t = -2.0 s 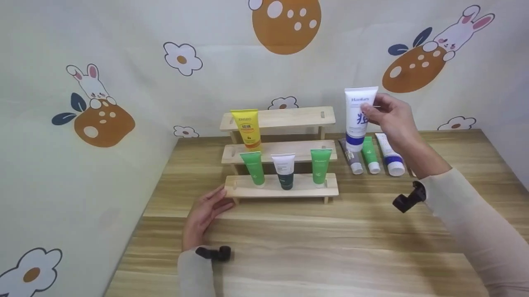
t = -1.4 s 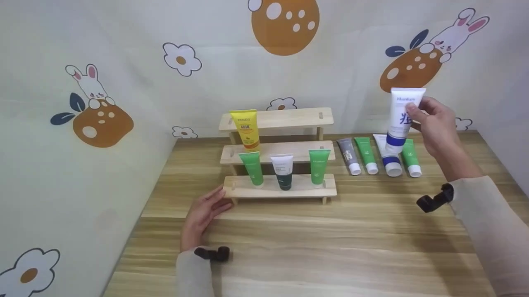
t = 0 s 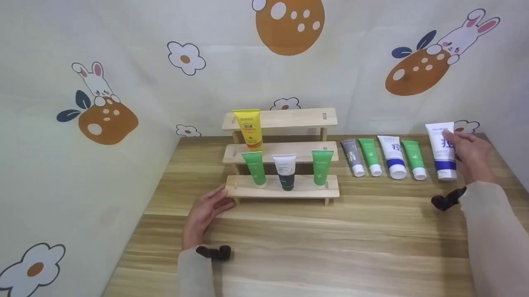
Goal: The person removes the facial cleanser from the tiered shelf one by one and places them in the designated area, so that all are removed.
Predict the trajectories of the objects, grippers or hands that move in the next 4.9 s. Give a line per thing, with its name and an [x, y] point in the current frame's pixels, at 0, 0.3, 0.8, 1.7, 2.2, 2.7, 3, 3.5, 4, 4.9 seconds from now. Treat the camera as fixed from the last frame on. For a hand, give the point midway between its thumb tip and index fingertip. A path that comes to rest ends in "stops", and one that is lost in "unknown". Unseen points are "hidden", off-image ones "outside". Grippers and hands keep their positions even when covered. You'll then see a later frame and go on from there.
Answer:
white tube with blue band: [443, 151] [437, 154] [436, 156] [433, 160] stops

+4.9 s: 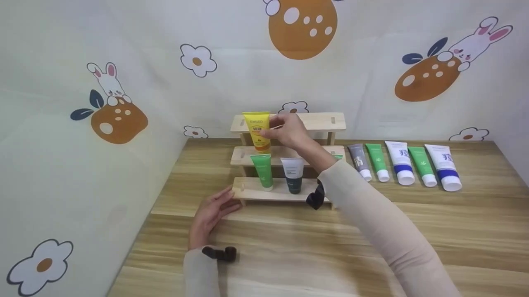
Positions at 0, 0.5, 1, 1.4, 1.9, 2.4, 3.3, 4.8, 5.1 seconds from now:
yellow cleanser tube: [259, 132] [264, 128] [302, 103] [349, 97] [377, 123] [384, 152] [373, 177] [374, 205] [374, 206]
right hand: [259, 131] [263, 123] [302, 98] [348, 89] [378, 111] [386, 139] [379, 157] [368, 189] [367, 193]

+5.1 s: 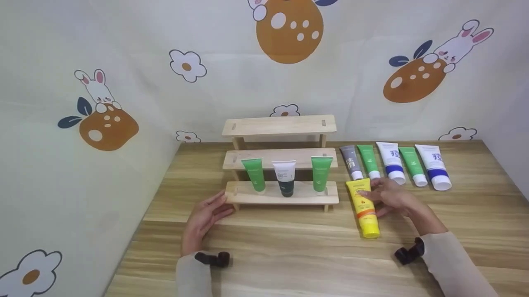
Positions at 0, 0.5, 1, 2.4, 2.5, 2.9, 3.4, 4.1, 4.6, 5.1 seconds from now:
green tube with white cap: [321, 174] [321, 174] [321, 174] [320, 175] [320, 175] [330, 167] [351, 167] [382, 189] [384, 205] [381, 209]
right hand: [359, 194] [359, 191] [363, 188] [320, 175] [319, 176] [328, 167] [349, 164] [382, 171] [381, 190] [378, 197]

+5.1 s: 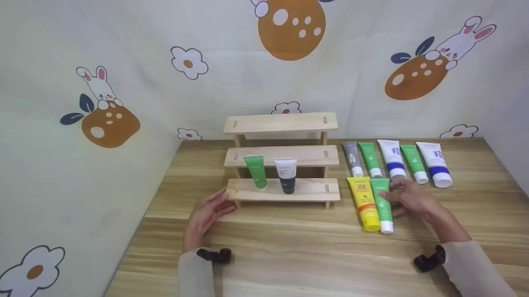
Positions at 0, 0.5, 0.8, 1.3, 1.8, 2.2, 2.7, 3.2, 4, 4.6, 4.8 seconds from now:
right hand: [379, 194] [377, 192] [379, 192] [383, 189] [371, 172] [350, 163] [321, 168] [302, 174] [291, 172] [288, 173] [288, 175]

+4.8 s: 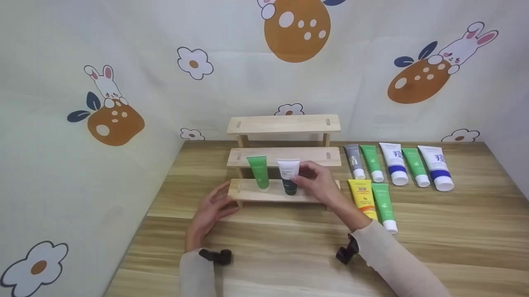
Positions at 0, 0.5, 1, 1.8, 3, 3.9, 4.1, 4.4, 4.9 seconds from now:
white and dark green tube: [289, 177] [301, 177] [325, 176] [384, 176] [409, 205] [411, 208] [413, 208] [408, 206] [408, 206]
right hand: [290, 176] [301, 175] [325, 173] [384, 169] [405, 193] [406, 198] [409, 197] [411, 192] [388, 164]

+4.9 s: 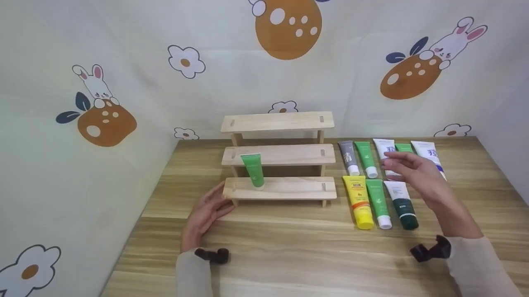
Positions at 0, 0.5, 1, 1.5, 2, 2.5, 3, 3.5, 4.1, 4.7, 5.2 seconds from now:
green tube with white cap: [254, 171] [254, 171] [254, 171] [254, 171] [254, 171] [254, 172] [254, 175] [262, 181] [304, 181] [346, 179] [369, 181]
right hand: [382, 160] [341, 156] [304, 164] [275, 164] [260, 168] [253, 167] [250, 171] [258, 176] [300, 175] [343, 171] [368, 173]

